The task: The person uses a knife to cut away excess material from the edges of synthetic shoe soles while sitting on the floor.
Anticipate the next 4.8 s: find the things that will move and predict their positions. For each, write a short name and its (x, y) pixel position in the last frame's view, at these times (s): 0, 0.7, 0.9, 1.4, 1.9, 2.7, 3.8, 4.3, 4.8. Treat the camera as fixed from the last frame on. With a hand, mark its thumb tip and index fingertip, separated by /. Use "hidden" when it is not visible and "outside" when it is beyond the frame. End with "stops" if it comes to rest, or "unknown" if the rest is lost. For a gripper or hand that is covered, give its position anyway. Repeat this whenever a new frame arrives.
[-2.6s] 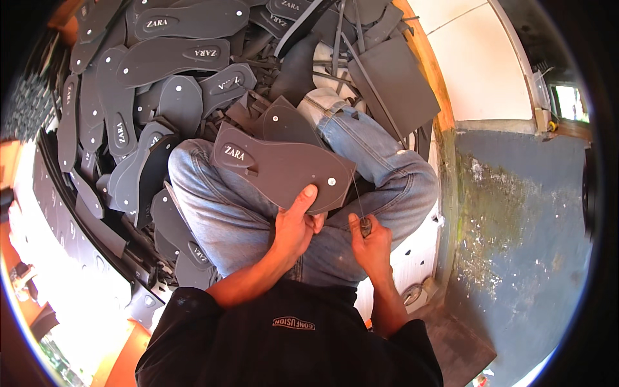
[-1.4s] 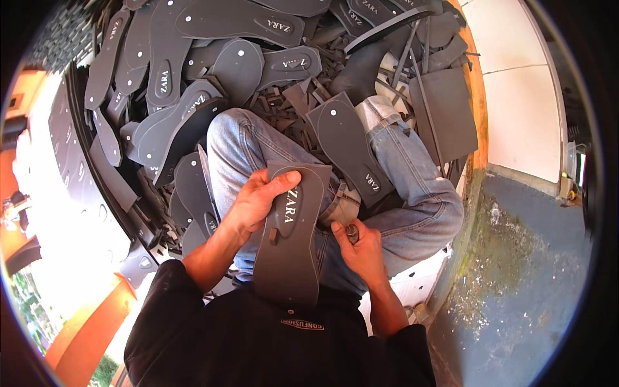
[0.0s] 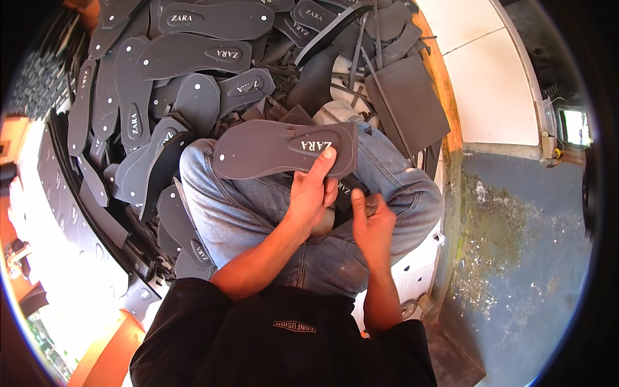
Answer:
dark ZARA shoe sole: (282, 150) (277, 149) (278, 162) (288, 186) (282, 190) (211, 17) stops
pointed trimming knife: (370, 203) (351, 198) (349, 181) (374, 230) (352, 225) (347, 204) (308, 178) (276, 177) (314, 164)
long-bladed knife with dark handle: hidden hidden hidden hidden hidden hidden (187, 218) (273, 171) (269, 151)
left hand: (330, 149)/(332, 159) (326, 148)/(324, 156) (327, 174)/(324, 178) (326, 211)/(330, 209) (316, 220)/(320, 216) (146, 151)/(146, 144) (207, 248)/(206, 248) (250, 207)/(253, 209) (247, 191)/(251, 200)
right hand: (356, 192)/(365, 211) (343, 197)/(348, 211) (340, 181)/(345, 188) (361, 231)/(365, 243) (346, 233)/(352, 239) (336, 207)/(344, 216) (309, 199)/(317, 194) (297, 197)/(300, 192) (325, 188)/(324, 190)

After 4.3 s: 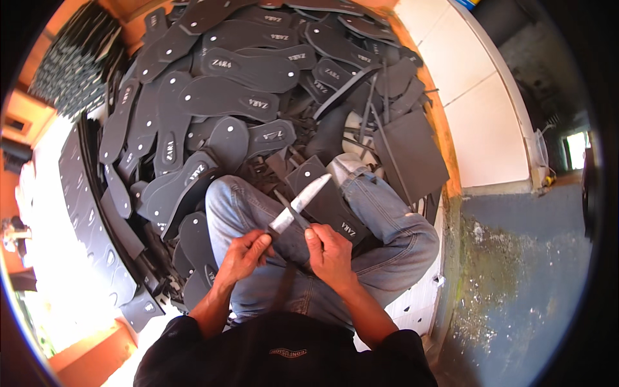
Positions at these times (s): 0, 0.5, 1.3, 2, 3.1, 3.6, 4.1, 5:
dark ZARA shoe sole: (326, 201) (326, 201) (326, 201) (326, 201) (326, 201) (326, 201) (302, 187) (283, 289)
pointed trimming knife: (296, 215) (328, 207) (316, 202) (320, 205) (373, 211) (362, 230) (386, 234) (338, 275)
long-bladed knife with dark handle: (293, 210) (291, 192) (315, 202) (327, 206) (193, 254) (206, 262) stops
left hand: (269, 239)/(271, 242) (268, 225)/(270, 233) (286, 227)/(278, 215) (293, 231)/(297, 236) (190, 282)/(185, 279) (302, 177)/(290, 159) (269, 144)/(268, 136) (298, 233)/(289, 237)
right hand: (312, 233)/(314, 230) (336, 228)/(335, 231) (323, 221)/(316, 231) (328, 223)/(332, 222) (366, 228)/(365, 229) (353, 241)/(358, 238) (365, 245)/(366, 245) (332, 280)/(333, 269)

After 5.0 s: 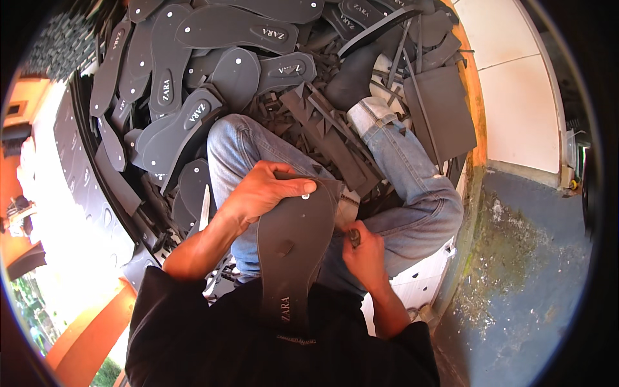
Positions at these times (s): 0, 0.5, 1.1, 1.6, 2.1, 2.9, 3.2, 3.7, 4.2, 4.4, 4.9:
dark ZARA shoe sole: (293, 252) (298, 247) (304, 145) (333, 150) (311, 167) (294, 211) (294, 240) (304, 247) (314, 148) (318, 158) (307, 171)
pointed trimming knife: (353, 234) (358, 166) (417, 170) (392, 218) (369, 185) (359, 224) (349, 230) (373, 151) (409, 178) (390, 213) (368, 210)
left hand: (313, 184)/(302, 188) (323, 190)/(314, 188) (344, 165)/(348, 163) (358, 166)/(361, 170) (337, 191)/(337, 193) (266, 147)/(277, 146) (295, 170)/(302, 182) (323, 180)/(321, 200) (346, 172)/(350, 171) (340, 176)/(346, 178) (333, 200)/(333, 200)
right hand: (346, 238)/(349, 227) (342, 184)/(344, 177) (372, 177)/(370, 181) (383, 215)/(389, 233) (362, 186)/(369, 189) (340, 246)/(345, 254) (334, 224)/(348, 235) (346, 181)/(349, 192) (368, 191)/(365, 204) (375, 213)/(384, 233) (362, 221)/(367, 227)

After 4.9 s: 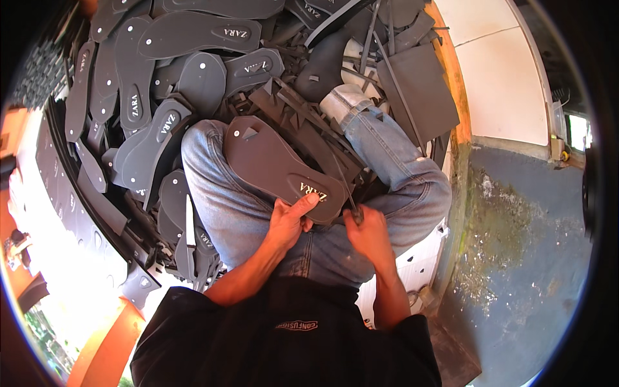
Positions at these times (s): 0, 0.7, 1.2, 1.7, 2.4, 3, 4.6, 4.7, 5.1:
pointed trimming knife: (352, 201) (361, 175) (410, 159) (430, 135) (460, 96) (412, 168) (364, 217) (363, 216) (357, 216)
dark sheet with two ZARA sole outlines: (418, 95) (418, 95) (418, 95) (418, 95) (348, 119) (327, 123) (299, 148) stops
left hand: (313, 196)/(314, 195) (306, 239)/(306, 218) (158, 47)/(164, 36) (280, 142)/(277, 133) (260, 110)/(284, 108) (280, 146)/(284, 139) (314, 178)/(327, 186) (314, 176)/(327, 184) (313, 171)/(327, 180)
right hand: (347, 213)/(353, 218) (343, 187)/(349, 201) (388, 167)/(386, 177) (438, 125)/(435, 132) (431, 121)/(430, 117) (393, 180)/(381, 177) (354, 232)/(355, 226) stops

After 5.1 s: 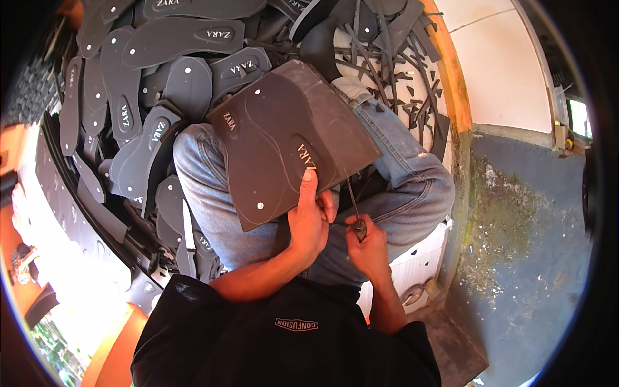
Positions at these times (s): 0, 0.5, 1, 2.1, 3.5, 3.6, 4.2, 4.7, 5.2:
pointed trimming knife: (356, 213) (350, 216) (343, 201) hidden (290, 55) (306, 49) (428, 120) (410, 130) (369, 202)
dark sheet with two ZARA sole outlines: (290, 143) (285, 143) (282, 144) (274, 141) (263, 188) (269, 180) (284, 157) (287, 140) (290, 124)
left hand: (306, 170)/(321, 179) (303, 178)/(313, 181) (304, 180)/(312, 181) (302, 178)/(310, 183) (265, 269)/(272, 259) (254, 268)/(263, 251) (181, 235)/(227, 188) (319, 173)/(330, 176) (324, 150)/(330, 161)
right hand: (352, 229)/(351, 224) (345, 221)/(346, 223) (339, 206)/(342, 208) (308, 162)/(314, 154) (295, 96)/(300, 93) (306, 99)/(307, 100) (381, 134)/(376, 129) (368, 145)/(366, 146) (364, 209)/(368, 205)

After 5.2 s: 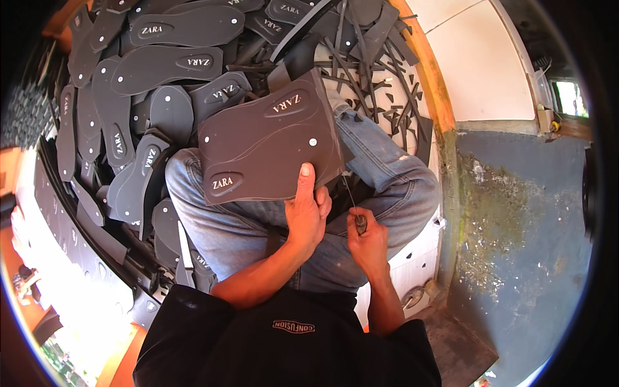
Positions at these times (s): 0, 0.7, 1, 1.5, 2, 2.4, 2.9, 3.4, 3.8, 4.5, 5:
pointed trimming knife: (356, 211) (346, 195) (340, 181) (348, 158) (356, 131) (392, 187) (346, 253) (339, 254) (338, 253) (326, 244) hidden
dark sheet with two ZARA sole outlines: (271, 143) (265, 145) (263, 144) (270, 172) (281, 180) (279, 174) (277, 187) (275, 188) (272, 188) stops
left hand: (305, 165)/(312, 175) (301, 177)/(308, 181) (299, 179)/(306, 183) (312, 218)/(315, 217) (276, 242)/(279, 223) (273, 211)/(276, 201) (270, 223)/(271, 210) (267, 223)/(270, 212) (266, 226)/(270, 217) (267, 231)/(267, 221) (266, 233)/(268, 224)
right hand: (351, 218)/(355, 214) (339, 201)/(340, 197) (332, 186)/(334, 183) (323, 132)/(328, 130) (327, 168)/(328, 169) (361, 205)/(361, 204) (342, 268)/(339, 263) (337, 265)/(334, 262) (331, 259)/(330, 259) (319, 246)/(321, 244) (307, 238)/(308, 225)

